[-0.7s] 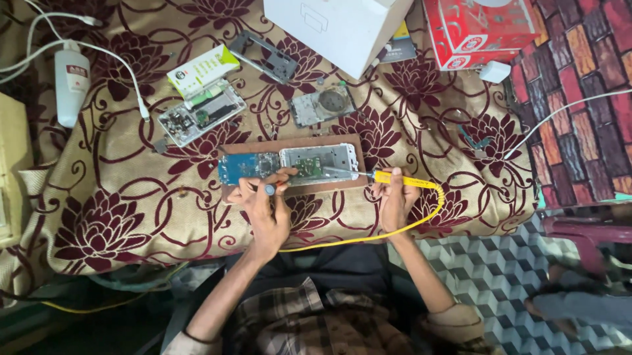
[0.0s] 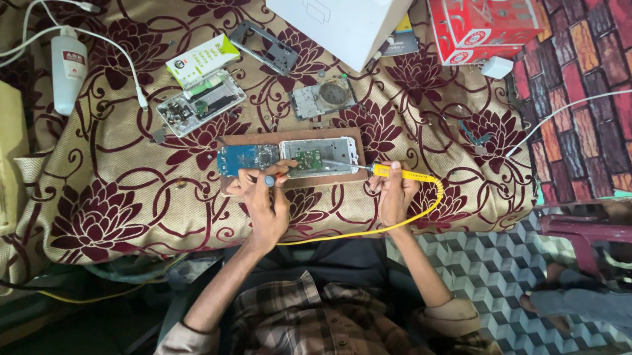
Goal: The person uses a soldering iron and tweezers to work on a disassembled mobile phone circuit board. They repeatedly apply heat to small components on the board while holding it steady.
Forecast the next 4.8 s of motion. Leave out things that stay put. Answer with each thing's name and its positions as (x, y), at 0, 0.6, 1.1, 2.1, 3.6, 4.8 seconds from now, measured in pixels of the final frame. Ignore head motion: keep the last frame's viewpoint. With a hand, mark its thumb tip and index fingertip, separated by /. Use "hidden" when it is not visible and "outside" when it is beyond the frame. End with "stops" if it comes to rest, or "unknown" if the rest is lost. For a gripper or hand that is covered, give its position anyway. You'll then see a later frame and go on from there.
yellow soldering iron: (390, 172) (392, 172) (384, 170) (377, 127) (385, 143) (388, 153)
small screwdriver with blue-grey cap: (271, 179) (276, 179) (278, 177) (279, 178) stops
left hand: (276, 184)/(283, 176) (280, 181)/(287, 174) (282, 181)/(289, 172) (284, 181)/(289, 171) (287, 178)/(290, 167) (287, 177)/(294, 166)
right hand: (397, 165)/(382, 168) (396, 164)/(387, 170) (377, 162)/(383, 174) (369, 116)/(373, 139) (375, 131)/(381, 150) (380, 141)/(388, 160)

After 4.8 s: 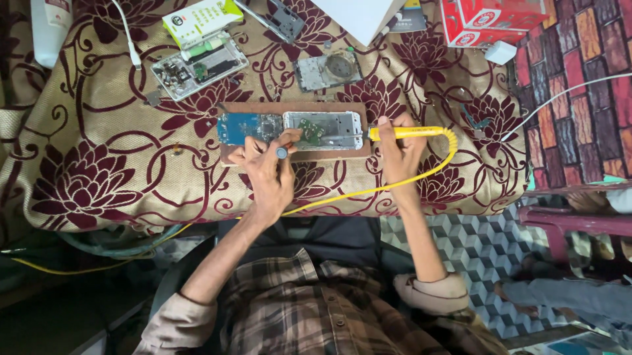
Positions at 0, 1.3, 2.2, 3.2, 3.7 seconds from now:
yellow soldering iron: (389, 133) (390, 145) (379, 155) (374, 133) (377, 118)
small screwdriver with blue-grey cap: (282, 152) (263, 143) (261, 147) (274, 145) (280, 148)
left hand: (286, 153)/(293, 141) (275, 144)/(281, 137) (272, 151)/(280, 147) (281, 151)/(288, 147) (284, 155)/(292, 148)
right hand: (382, 121)/(388, 140) (396, 140)/(385, 141) (386, 149)/(373, 149) (362, 125)/(368, 142) (366, 108)/(378, 133)

